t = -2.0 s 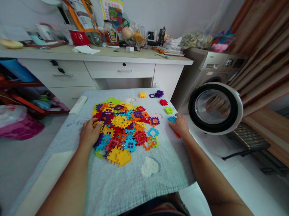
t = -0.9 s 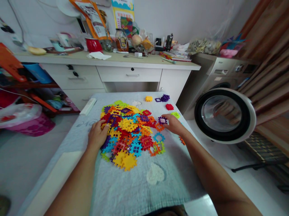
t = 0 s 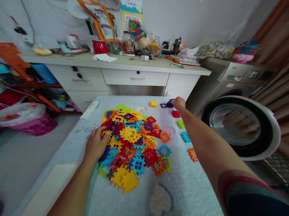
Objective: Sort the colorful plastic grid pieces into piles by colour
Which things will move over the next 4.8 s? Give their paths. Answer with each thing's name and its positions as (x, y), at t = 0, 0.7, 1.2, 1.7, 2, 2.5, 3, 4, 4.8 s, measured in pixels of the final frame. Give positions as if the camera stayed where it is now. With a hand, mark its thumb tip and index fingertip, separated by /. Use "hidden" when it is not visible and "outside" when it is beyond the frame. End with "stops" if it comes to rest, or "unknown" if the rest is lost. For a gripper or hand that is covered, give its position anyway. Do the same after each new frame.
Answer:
red grid piece: (151, 120) (151, 120) (151, 119) (151, 119) (152, 118) (176, 112) stops
purple lattice grid piece: (149, 127) (149, 127) (149, 127) (149, 127) (149, 127) (149, 127) (149, 127) (152, 122) (173, 101)
right hand: (172, 102)/(175, 101) (162, 116)/(160, 115) (150, 122)/(152, 118) (149, 121)/(154, 116) (150, 121)/(153, 116) (176, 114)/(180, 112) (175, 112)/(179, 111) (151, 128)/(148, 120) (172, 101)/(176, 101)

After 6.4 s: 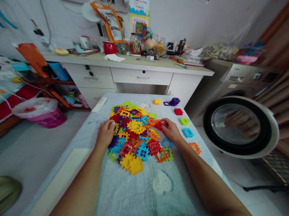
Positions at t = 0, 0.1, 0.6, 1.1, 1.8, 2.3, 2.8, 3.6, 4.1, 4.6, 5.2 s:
orange grid piece: (158, 124) (159, 124) (159, 123) (159, 124) (185, 132) (195, 146) stops
right hand: (163, 127)/(160, 123) (164, 126)/(161, 121) (165, 126)/(161, 121) (161, 127)/(159, 119) (183, 134)/(185, 128) (192, 150)/(197, 144) (192, 146)/(196, 141) (186, 133)/(190, 129) (185, 130)/(192, 124) (177, 115)/(184, 113) (176, 112)/(181, 108)

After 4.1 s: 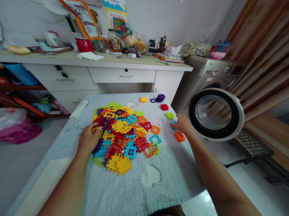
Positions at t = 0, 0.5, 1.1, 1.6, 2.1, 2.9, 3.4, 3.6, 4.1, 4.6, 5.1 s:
right hand: (171, 123)/(176, 117) (163, 111)/(170, 107) (162, 108)/(167, 104) (163, 108)/(170, 103) (167, 117)/(171, 111) (172, 125)/(175, 119) (176, 133)/(181, 126) (177, 139)/(181, 131) (176, 132)/(181, 125) (172, 125)/(178, 120) (155, 133)/(156, 127)

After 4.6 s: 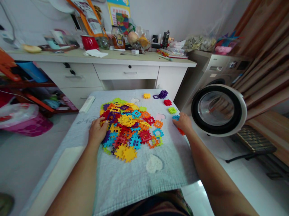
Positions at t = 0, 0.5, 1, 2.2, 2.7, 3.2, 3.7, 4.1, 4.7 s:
orange grid piece: (158, 124) (158, 124) (158, 124) (182, 129) stops
blue open-frame grid piece: (158, 133) (158, 133) (158, 133) (158, 133) (158, 133) (158, 130) (160, 126) (157, 129) (178, 118)
right hand: (174, 120)/(180, 115) (158, 127)/(159, 122) (156, 126)/(159, 119) (178, 130)/(184, 125) (173, 128)/(176, 121) (162, 134)/(157, 126) (161, 132)/(158, 120) (159, 134)/(155, 125) (176, 119)/(181, 116)

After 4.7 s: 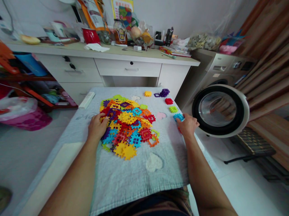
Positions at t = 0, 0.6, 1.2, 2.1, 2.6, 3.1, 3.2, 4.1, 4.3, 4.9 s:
red grid piece: (151, 118) (151, 118) (150, 118) (168, 100) (168, 99) (167, 99) (167, 99) (167, 99) (167, 99) hidden
red open-frame grid piece: hidden hidden hidden (151, 118) (151, 118) (151, 118) (151, 118) (156, 113) (161, 107) (169, 100)
right hand: (178, 118)/(182, 116) (162, 125)/(161, 120) (153, 120)/(150, 116) (169, 104)/(168, 98) (172, 102)/(168, 97) (171, 100)/(169, 94) (165, 103)/(162, 98) (158, 116)/(155, 111) (163, 109)/(161, 105) (172, 100)/(171, 98)

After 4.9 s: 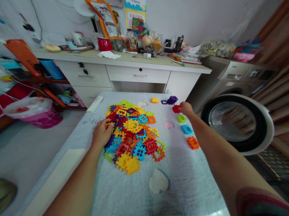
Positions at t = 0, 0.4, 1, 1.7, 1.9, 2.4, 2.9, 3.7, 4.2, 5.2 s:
orange open-frame grid piece: (152, 119) (152, 119) (152, 119) (153, 121) (162, 120) (196, 140) (194, 142) stops
orange open-frame grid piece: hidden hidden hidden hidden hidden (151, 133) (151, 133) (153, 132) (160, 133) (192, 134)
right hand: (180, 109)/(180, 106) (188, 106)/(189, 102) (156, 126)/(154, 117) (154, 125)/(153, 118) (163, 125)/(161, 117) (199, 144)/(193, 137) (200, 144)/(193, 136) (157, 134)/(155, 136) (164, 137)/(160, 133) (195, 141)/(188, 132)

